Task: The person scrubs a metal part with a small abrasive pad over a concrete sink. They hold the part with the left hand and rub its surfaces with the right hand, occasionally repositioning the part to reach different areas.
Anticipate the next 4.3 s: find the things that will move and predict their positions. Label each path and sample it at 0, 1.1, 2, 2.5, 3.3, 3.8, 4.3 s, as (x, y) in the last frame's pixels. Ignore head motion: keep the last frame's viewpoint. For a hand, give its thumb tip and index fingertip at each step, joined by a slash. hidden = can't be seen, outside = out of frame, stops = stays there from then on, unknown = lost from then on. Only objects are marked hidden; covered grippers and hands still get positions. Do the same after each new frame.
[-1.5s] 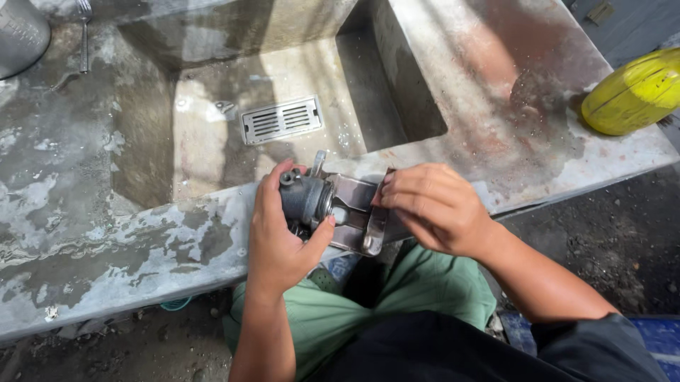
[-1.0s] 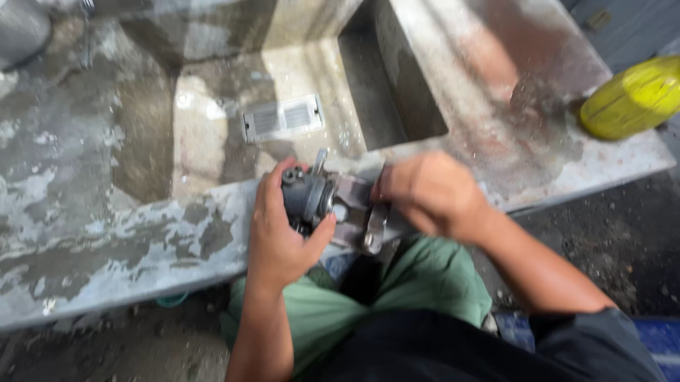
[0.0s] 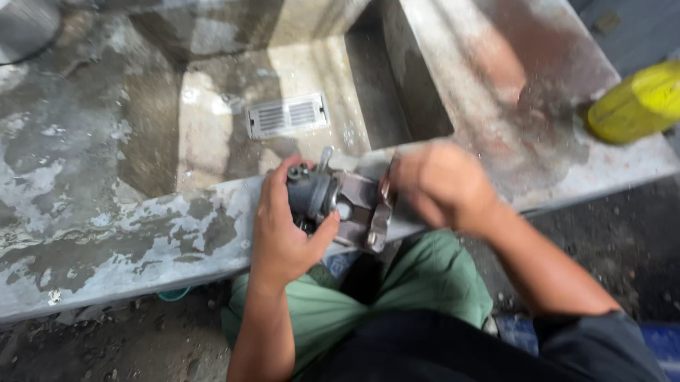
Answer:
reddish abrasive pad: (390, 175) hidden (397, 197) (393, 189) (386, 179) (367, 221) (367, 224)
left hand: (335, 213)/(298, 158) (334, 213)/(296, 158) (332, 215)/(293, 158) (331, 213)/(293, 164) (332, 212)/(287, 170) (333, 212)/(295, 160) (338, 205)/(297, 152)
right hand: (410, 189)/(395, 182) (415, 167)/(405, 159) (406, 206)/(397, 192) (396, 199)/(393, 186) (391, 194)/(385, 168) (401, 241)/(377, 237) (397, 245)/(377, 239)

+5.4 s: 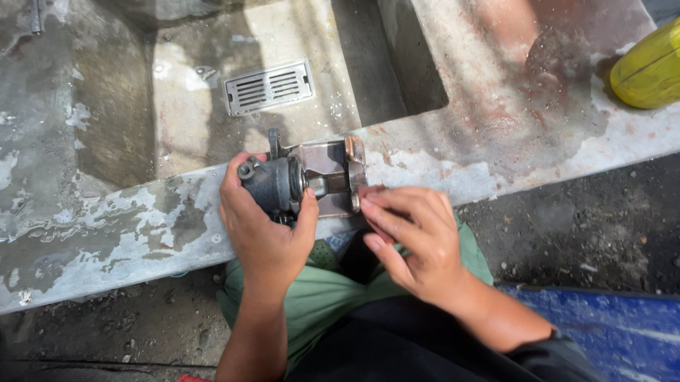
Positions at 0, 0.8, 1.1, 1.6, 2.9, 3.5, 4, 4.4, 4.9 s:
reddish abrasive pad: (374, 220) (378, 227) (373, 204) (383, 236) (370, 258) (372, 280) (377, 273) (378, 260) (381, 265)
left hand: (310, 194)/(247, 157) (311, 198)/(254, 156) (313, 191)/(253, 150) (311, 195)/(256, 153) (312, 197)/(261, 141) (309, 201)/(260, 149) (312, 196)/(260, 143) (311, 195)/(257, 143) (314, 193)/(257, 138)
right hand: (366, 238)/(364, 203) (370, 231)/(367, 205) (372, 224)/(368, 206) (366, 244)/(371, 217) (356, 257)/(359, 243) (357, 253)/(359, 249) (353, 250)/(360, 238) (357, 239)/(364, 230) (356, 240)/(363, 232)

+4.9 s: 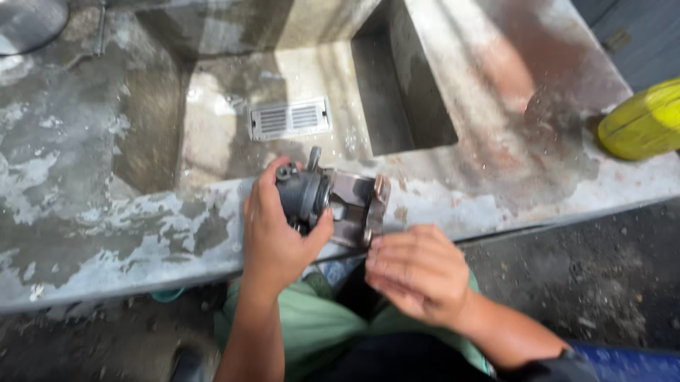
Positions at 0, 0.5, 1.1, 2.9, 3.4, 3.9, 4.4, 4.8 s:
reddish abrasive pad: (391, 284) (434, 237) (431, 230) (430, 240) (430, 244) (437, 237) (412, 242) (394, 278)
white plastic bucket: hidden outside (178, 65) (277, 69) stops
left hand: (329, 213)/(284, 157) (0, 194)/outside (197, 95)/(170, 71) unknown
right hand: (368, 260)/(376, 251) (410, 228)/(415, 225) (410, 225)/(413, 222) (408, 237)/(414, 229) (409, 240)/(415, 230) (415, 232)/(419, 223) (397, 233)/(402, 223) (377, 263)/(384, 243)

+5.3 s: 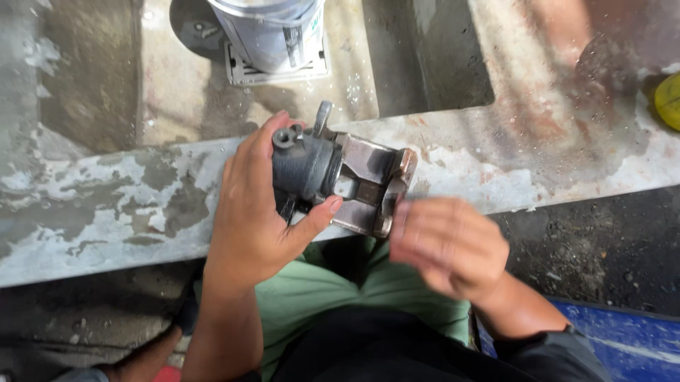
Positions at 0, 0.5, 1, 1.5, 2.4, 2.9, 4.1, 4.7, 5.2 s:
reddish abrasive pad: (409, 253) (421, 247) (418, 258) (407, 276) (412, 238) (418, 242) (416, 248) stops
right hand: (383, 252)/(397, 232) (399, 255)/(403, 233) (389, 254)/(399, 238) (405, 258)/(407, 240) (387, 239)/(396, 228) (394, 230)/(404, 218) (401, 248)/(409, 230) (404, 273)/(407, 248) (400, 254)/(406, 236)

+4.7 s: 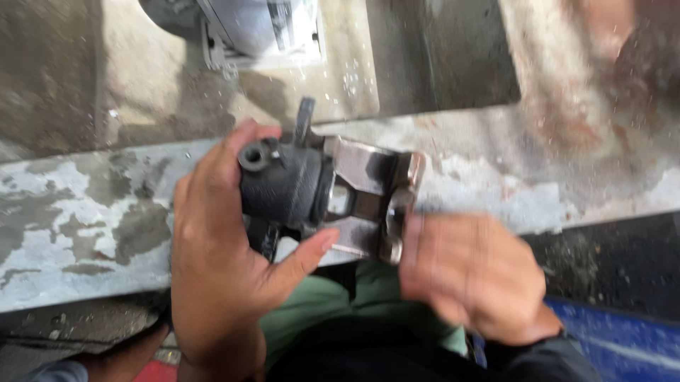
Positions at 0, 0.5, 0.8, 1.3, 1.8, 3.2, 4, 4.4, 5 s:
reddish abrasive pad: (418, 280) (417, 275) (412, 333) (405, 308) (407, 283) (411, 275) (410, 306) (406, 304) (413, 262)
left hand: (342, 226)/(247, 118) (338, 222)/(248, 118) (329, 234)/(246, 132) (325, 225)/(241, 130) (326, 222)/(249, 127) (330, 221)/(246, 119) (320, 223)/(239, 129) (324, 218)/(241, 120) (322, 221)/(243, 132)
right hand: (408, 304)/(411, 274) (403, 279)/(411, 261) (407, 303)/(409, 292) (398, 292)/(396, 279) (393, 284)/(401, 272) (408, 298)/(403, 272) (407, 282)/(400, 262) (412, 280)/(406, 260) (410, 274)/(407, 256)

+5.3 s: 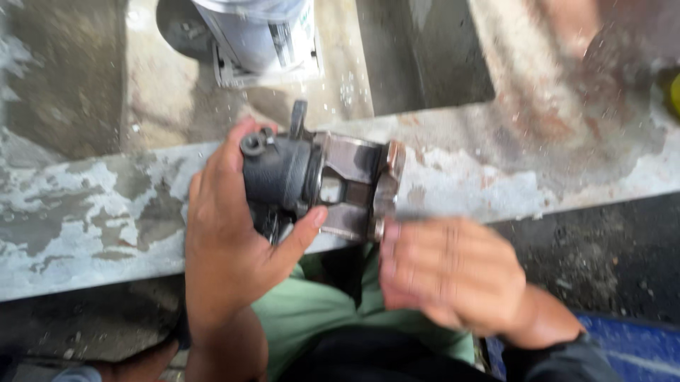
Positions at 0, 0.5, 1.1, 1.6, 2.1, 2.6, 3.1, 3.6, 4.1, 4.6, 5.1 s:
reddish abrasive pad: (397, 292) (399, 299) (433, 157) (412, 163) (410, 162) (412, 144) (407, 139) (405, 146) (411, 155) (414, 131) (412, 146)
right hand: (404, 266)/(396, 251) (405, 266)/(396, 259) (417, 159)/(455, 128) (407, 185)/(415, 141) (418, 188)/(404, 170) (413, 178)/(403, 157) (409, 180)/(400, 159) (398, 186)/(400, 149) (405, 186)/(397, 161) (408, 179)/(401, 152) (405, 188)/(396, 162)

